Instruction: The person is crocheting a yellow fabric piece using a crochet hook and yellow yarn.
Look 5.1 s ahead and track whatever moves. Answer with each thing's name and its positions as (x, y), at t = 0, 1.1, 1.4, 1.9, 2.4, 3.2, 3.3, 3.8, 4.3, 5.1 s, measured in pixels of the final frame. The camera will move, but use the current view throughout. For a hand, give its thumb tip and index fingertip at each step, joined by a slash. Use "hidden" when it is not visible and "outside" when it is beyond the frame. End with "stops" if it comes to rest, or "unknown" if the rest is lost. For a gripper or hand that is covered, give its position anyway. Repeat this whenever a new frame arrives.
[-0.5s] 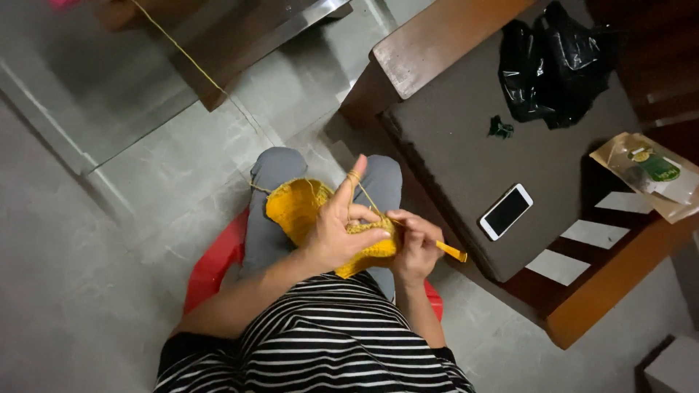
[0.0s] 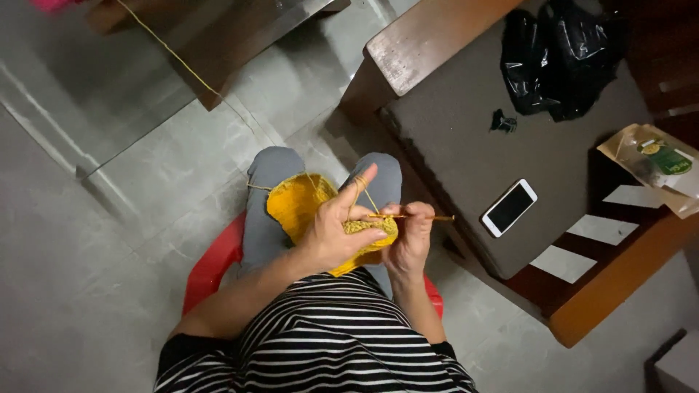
yellow crocheted fabric piece: (322, 222) (317, 216) (349, 230) (341, 215) (342, 222) (355, 240) (352, 228) (351, 219) (343, 224) (398, 248)
orange crochet hook: (413, 217) (397, 251) (433, 256) (423, 245) (405, 232) (438, 244) (431, 248) (425, 234) (444, 250) (466, 229)
yellow yarn strand: (363, 190) (368, 191) (369, 191) (369, 192) (366, 182) (378, 196) (375, 190) (373, 186) (372, 204) (377, 221)
left hand: (380, 236)/(369, 162) (384, 236)/(376, 174) (383, 244)/(385, 177) (389, 240)/(386, 181) (389, 228)/(377, 165) (387, 242)/(395, 185) (392, 241)/(390, 174) (390, 234)/(389, 169) (368, 240)/(397, 207) (364, 231)/(357, 245)
right hand: (422, 215)/(410, 208) (379, 244)/(381, 235) (423, 255)/(410, 238) (412, 238)/(402, 228) (393, 232)/(392, 223) (437, 241)/(421, 233) (422, 241)/(412, 231) (421, 239)/(405, 221) (451, 252)/(429, 242) (475, 224)/(455, 222)

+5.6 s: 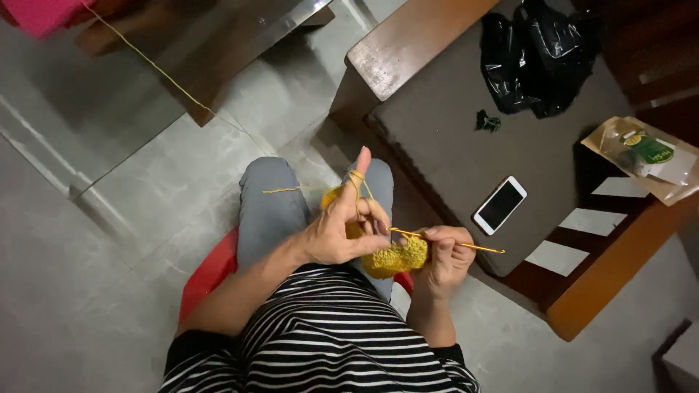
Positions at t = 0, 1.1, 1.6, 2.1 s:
yellow crocheted fabric piece: (382, 246) (365, 237) (355, 242) (337, 240)
orange crochet hook: (448, 241) (425, 219) (409, 224) (423, 228)
yellow yarn strand: (358, 181) (363, 189) (365, 192) (357, 204)
left hand: (386, 245)/(363, 152) (389, 251)/(378, 174) (389, 257)/(384, 179) (369, 250)/(378, 196)
right hand: (455, 237)/(434, 234) (436, 220)/(422, 214) (415, 220)/(400, 221) (439, 223)/(418, 224)

